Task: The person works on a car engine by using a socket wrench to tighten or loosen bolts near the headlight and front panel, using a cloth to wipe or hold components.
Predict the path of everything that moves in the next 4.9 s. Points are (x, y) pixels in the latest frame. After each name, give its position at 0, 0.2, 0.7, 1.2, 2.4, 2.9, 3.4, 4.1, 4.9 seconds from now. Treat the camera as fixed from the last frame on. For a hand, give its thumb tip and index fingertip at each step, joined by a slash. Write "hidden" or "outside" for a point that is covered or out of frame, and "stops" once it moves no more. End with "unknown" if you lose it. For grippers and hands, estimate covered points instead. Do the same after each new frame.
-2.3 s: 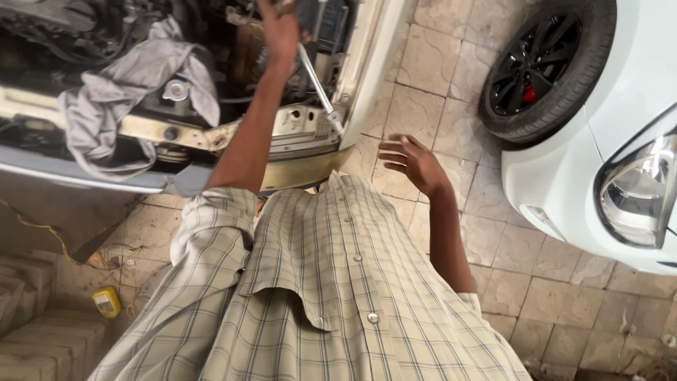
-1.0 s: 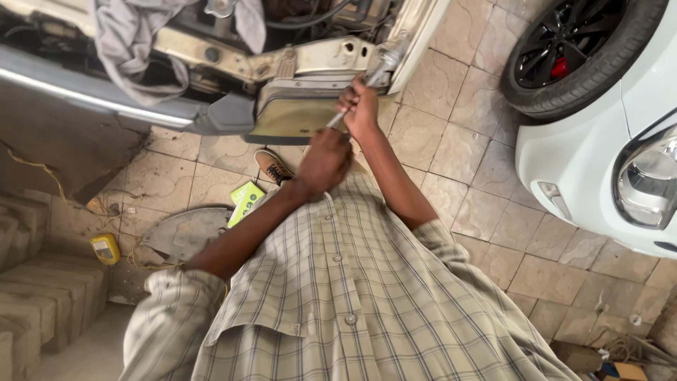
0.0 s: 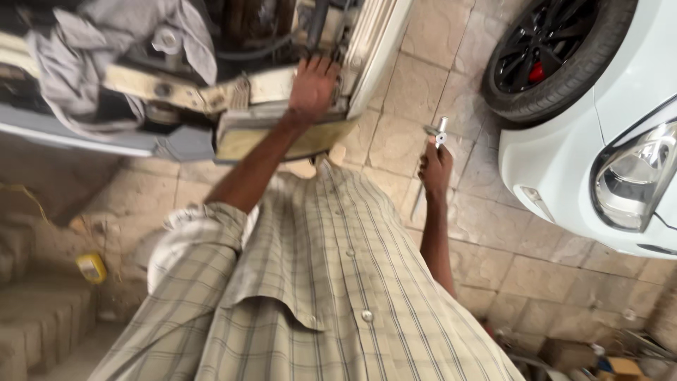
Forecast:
chrome T-handle socket wrench: (429, 164) (408, 148) (368, 86) (380, 113) (364, 114) (384, 112) (421, 40) (405, 76) (398, 46)
left hand: (335, 80)/(336, 62) (336, 80)/(347, 63) (325, 96)/(330, 79) (373, 143)/(376, 143) (363, 157)/(363, 157) (383, 159)/(380, 159) (358, 125)/(358, 123) (314, 109)/(314, 113) (453, 32)/(452, 12)
right hand: (431, 135)/(426, 148) (407, 121)/(400, 124) (363, 76)/(375, 66) (367, 75)/(379, 63) (360, 69)/(378, 58) (365, 70)/(376, 54) (391, 78)/(371, 64) (357, 76)/(356, 57) (347, 91)/(350, 84)

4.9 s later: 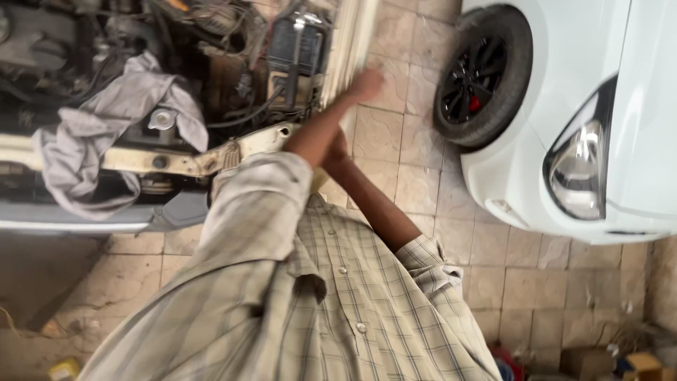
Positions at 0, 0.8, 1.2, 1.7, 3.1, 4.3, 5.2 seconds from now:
chrome T-handle socket wrench: (344, 101) (267, 121) (316, 151) (328, 123) (272, 159) (314, 130) (327, 130)
left hand: (388, 84)/(383, 69) (227, 119)/(223, 118) (318, 206)/(317, 208) (321, 174)/(328, 163) (286, 128)/(271, 103) (279, 99)/(289, 101) (309, 92)/(304, 87)
right hand: (306, 143)/(308, 137) (326, 131)/(305, 108) (323, 129)/(317, 99) (345, 135)/(331, 123) (258, 167)/(260, 163) (329, 150)/(323, 144) (341, 152)/(335, 147)

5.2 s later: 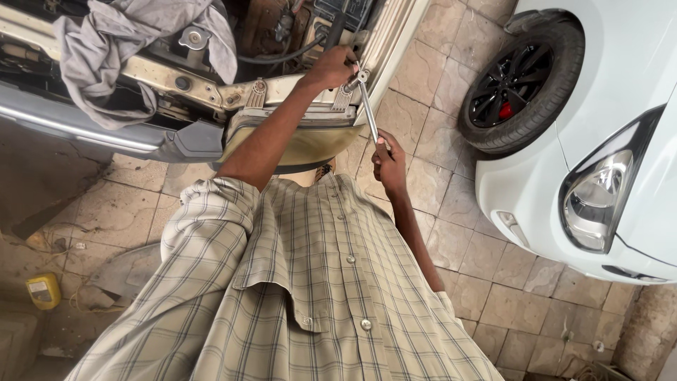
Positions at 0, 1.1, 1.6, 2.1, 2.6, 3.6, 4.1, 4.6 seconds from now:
chrome T-handle socket wrench: (369, 112) (342, 122) (369, 82) (358, 60) (362, 54) (319, 135) (344, 131) (346, 54)
left hand: (358, 68)/(353, 61) (344, 78)/(339, 75) (327, 84)/(316, 83) (329, 93)/(326, 109) (330, 94)/(336, 110) (351, 87)/(362, 62) (332, 77)/(349, 55) (327, 93)/(310, 65)
right hand: (380, 138)/(374, 131) (345, 153)/(339, 161) (403, 77)/(408, 65) outside outside (291, 173)/(299, 170) (358, 169)/(355, 148) outside

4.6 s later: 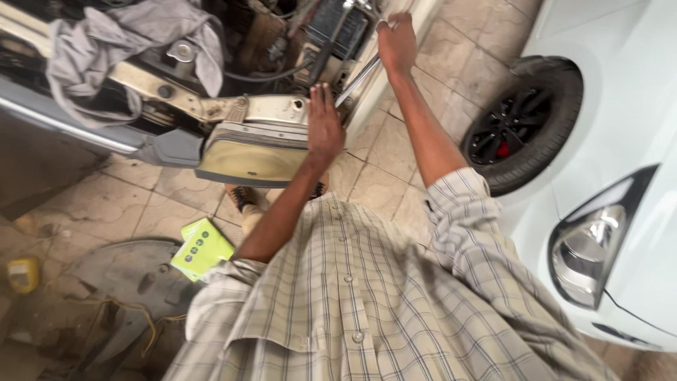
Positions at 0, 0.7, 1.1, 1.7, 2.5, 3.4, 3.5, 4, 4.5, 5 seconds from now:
chrome T-handle socket wrench: (360, 75) (322, 103) (360, 121) (382, 74) (363, 72) (331, 131) (341, 126) (395, 95) (363, 39) (317, 97)
left hand: (338, 109)/(324, 82) (302, 156)/(301, 153) (373, 90)/(391, 74) (351, 87)/(337, 66) (345, 117)/(340, 85) (369, 96)/(379, 72) (370, 87)/(375, 69) (355, 83)/(336, 89) (357, 101)/(351, 116) (342, 129)/(324, 134)
right hand: (385, 27)/(391, 17) (256, 153)/(282, 152) (342, 164)/(349, 160) (433, 38)/(439, 35) (372, 39)/(405, 1) (301, 175)/(307, 158) (317, 174)/(324, 164) (435, 103)/(438, 94) (345, 33)/(377, 5) (311, 106)/(300, 102)

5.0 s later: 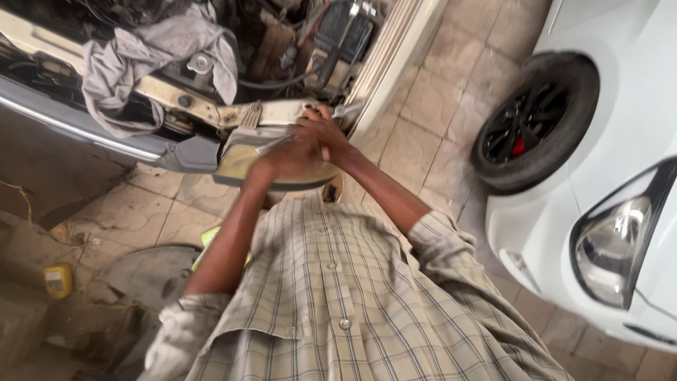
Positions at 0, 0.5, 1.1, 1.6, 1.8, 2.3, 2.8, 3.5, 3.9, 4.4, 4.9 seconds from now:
chrome T-handle socket wrench: (307, 129) (349, 147) (388, 92) (317, 111) (314, 137) (354, 162) (395, 126) (306, 148) (321, 171) (350, 139) (303, 149)
left hand: (330, 158)/(314, 163) (368, 112)/(357, 105) (361, 118)/(348, 131) (368, 163)/(365, 160) (361, 179)/(348, 184) (378, 126)/(369, 116) (373, 114)/(350, 123) (338, 176)/(334, 187) (357, 129)/(347, 106) (349, 106)/(342, 100) (300, 127)/(300, 125)
right hand: (302, 137)/(292, 133) (340, 180)/(338, 171) (382, 90)/(406, 84) (320, 120)/(315, 104) (328, 140)/(317, 131) (358, 178)/(345, 172) (394, 130)/(410, 129) (305, 146)/(298, 141) (320, 175)/(313, 166) (357, 167)/(349, 171) (333, 163)/(335, 156)

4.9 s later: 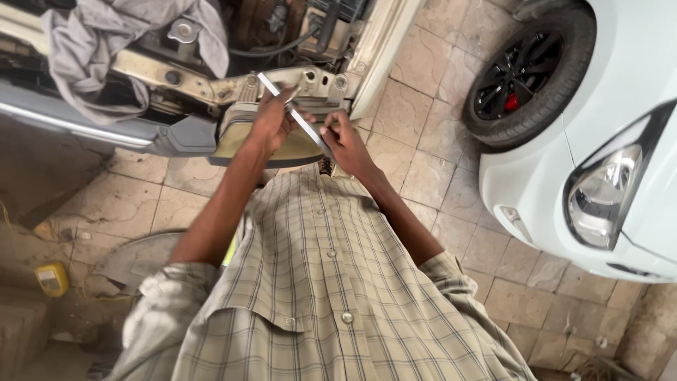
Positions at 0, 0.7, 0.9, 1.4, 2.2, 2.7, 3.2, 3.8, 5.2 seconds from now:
chrome T-handle socket wrench: (296, 116) (206, 194) (201, 174) (214, 173) (216, 170) (214, 170) (214, 167) (215, 172) (214, 166)
left hand: (290, 92)/(290, 89) (165, 165)/(169, 159) (162, 152)/(168, 156) (179, 139)/(184, 147) (187, 134)/(191, 137) (185, 130)/(191, 129) (184, 129)/(191, 132) (182, 138)/(189, 145) (183, 131)/(191, 132)
right hand: (329, 129)/(331, 121) (343, 90)/(347, 81) (342, 84)/(344, 72) (354, 74)/(350, 60) (327, 101)/(334, 109) (328, 99)/(333, 107) (340, 106)/(335, 101) (327, 93)/(328, 87) (362, 44)/(374, 16)

